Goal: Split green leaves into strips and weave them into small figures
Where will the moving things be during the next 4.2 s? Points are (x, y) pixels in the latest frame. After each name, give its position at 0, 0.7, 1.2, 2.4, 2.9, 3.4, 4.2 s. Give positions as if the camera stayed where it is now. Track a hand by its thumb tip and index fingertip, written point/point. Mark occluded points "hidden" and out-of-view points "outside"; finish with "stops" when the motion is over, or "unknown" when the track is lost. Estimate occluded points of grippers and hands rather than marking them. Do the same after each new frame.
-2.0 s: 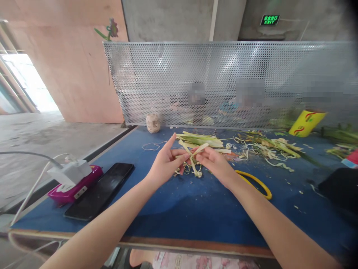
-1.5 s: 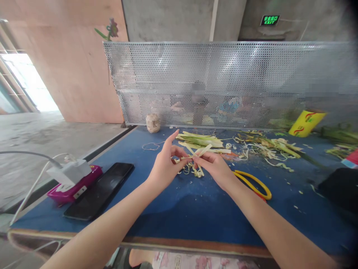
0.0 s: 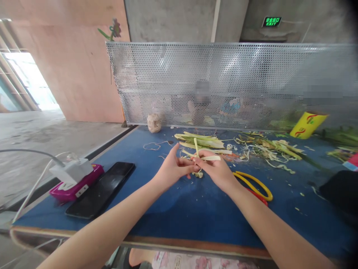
left hand: (202, 169)/(180, 144) (201, 174)/(185, 144) (195, 159)/(183, 136) (192, 153)/(171, 136) (198, 169)/(186, 142) (199, 167)/(178, 136) (198, 164)/(172, 134)
right hand: (194, 159)/(193, 162) (199, 158)/(199, 155) (195, 162)/(194, 163) (193, 162)/(191, 166) (200, 154)/(196, 159) (197, 158)/(193, 160) (199, 155)/(195, 155)

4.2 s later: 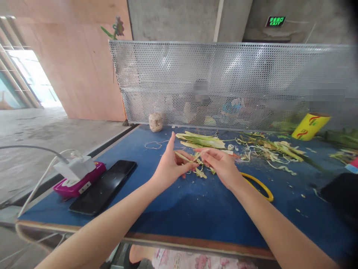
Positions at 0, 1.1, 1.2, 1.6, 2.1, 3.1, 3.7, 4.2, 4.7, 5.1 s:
pale green woven leaf strip figure: (199, 159) (197, 158) (196, 160) (197, 162) (196, 163) (191, 159) (195, 155) (195, 154) (190, 153) (191, 153)
left hand: (199, 164)/(173, 133) (196, 161)/(173, 129) (196, 164)/(175, 128) (194, 165)/(172, 136) (198, 170)/(186, 144) (191, 154)/(177, 132) (192, 151)/(178, 140) (196, 156)/(182, 140) (191, 153)/(176, 140) (192, 156)/(176, 146)
right hand: (200, 154)/(196, 154) (195, 160)/(190, 160) (195, 161)/(190, 159) (192, 165)/(194, 163) (196, 158)/(197, 160) (191, 162)/(193, 165) (197, 156)/(196, 154) (197, 158)/(198, 152) (196, 164)/(194, 157) (194, 164)/(187, 165)

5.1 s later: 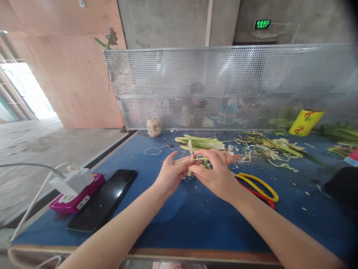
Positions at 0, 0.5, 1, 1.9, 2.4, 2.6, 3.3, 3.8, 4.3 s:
left hand: (194, 161)/(177, 151) (193, 160)/(177, 146) (195, 161)/(182, 143) (195, 161)/(171, 144) (193, 162)/(182, 156) (193, 162)/(183, 156) (199, 166)/(178, 146) (199, 165)/(180, 145) (197, 165)/(180, 149)
right hand: (196, 169)/(190, 170) (199, 169)/(191, 170) (199, 163)/(198, 163) (197, 161)/(201, 161) (203, 167)/(194, 166) (202, 169)/(193, 169) (197, 163)/(199, 166) (197, 161)/(199, 167) (201, 162)/(199, 165)

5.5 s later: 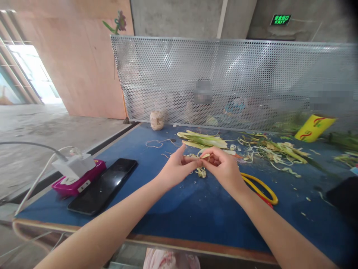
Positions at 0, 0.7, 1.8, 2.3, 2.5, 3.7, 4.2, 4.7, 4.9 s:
left hand: (202, 162)/(185, 143) (197, 158)/(193, 147) (201, 158)/(191, 141) (202, 158)/(192, 141) (201, 156)/(194, 140) (199, 157)/(181, 130) (200, 159)/(185, 131) (200, 157)/(184, 131) (202, 160)/(181, 129)
right hand: (200, 161)/(202, 160) (199, 163)/(199, 166) (199, 167)/(202, 167) (201, 163)/(206, 163) (204, 160)/(209, 162) (203, 158)/(207, 159) (205, 154)/(211, 151) (205, 156)/(204, 148) (204, 155)/(205, 151)

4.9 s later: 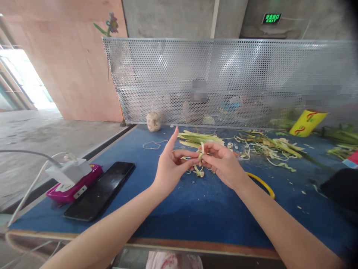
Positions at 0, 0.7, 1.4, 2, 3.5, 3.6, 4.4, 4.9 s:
pale green woven leaf strip figure: (201, 155) (199, 156) (196, 156) (197, 156) (199, 159) (200, 159) (194, 160) (196, 162)
left hand: (199, 160)/(177, 130) (197, 158)/(176, 133) (190, 154)/(172, 131) (195, 156)/(179, 133) (199, 168)/(182, 141) (199, 169)/(184, 142) (199, 163)/(184, 137) (201, 166)/(187, 140)
right hand: (201, 155)/(201, 151) (200, 157)/(200, 151) (197, 158)/(200, 157) (193, 162)/(197, 159) (197, 158)/(198, 161) (198, 158)/(199, 160) (197, 161)/(200, 165) (199, 158)/(205, 165)

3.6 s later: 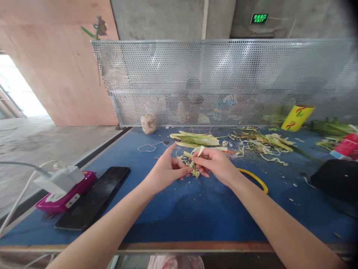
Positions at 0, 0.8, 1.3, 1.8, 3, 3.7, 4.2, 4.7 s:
left hand: (193, 170)/(178, 143) (192, 163)/(178, 138) (195, 166)/(181, 141) (189, 158)/(167, 133) (188, 156)/(167, 132) (186, 154)/(165, 128) (187, 167)/(175, 133) (191, 169)/(178, 139)
right hand: (192, 158)/(193, 160) (191, 161)/(194, 165) (193, 158)/(199, 165) (191, 163)/(198, 176) (190, 157)/(187, 165) (188, 162)/(187, 169) (187, 166)/(189, 166) (190, 162)/(192, 164)

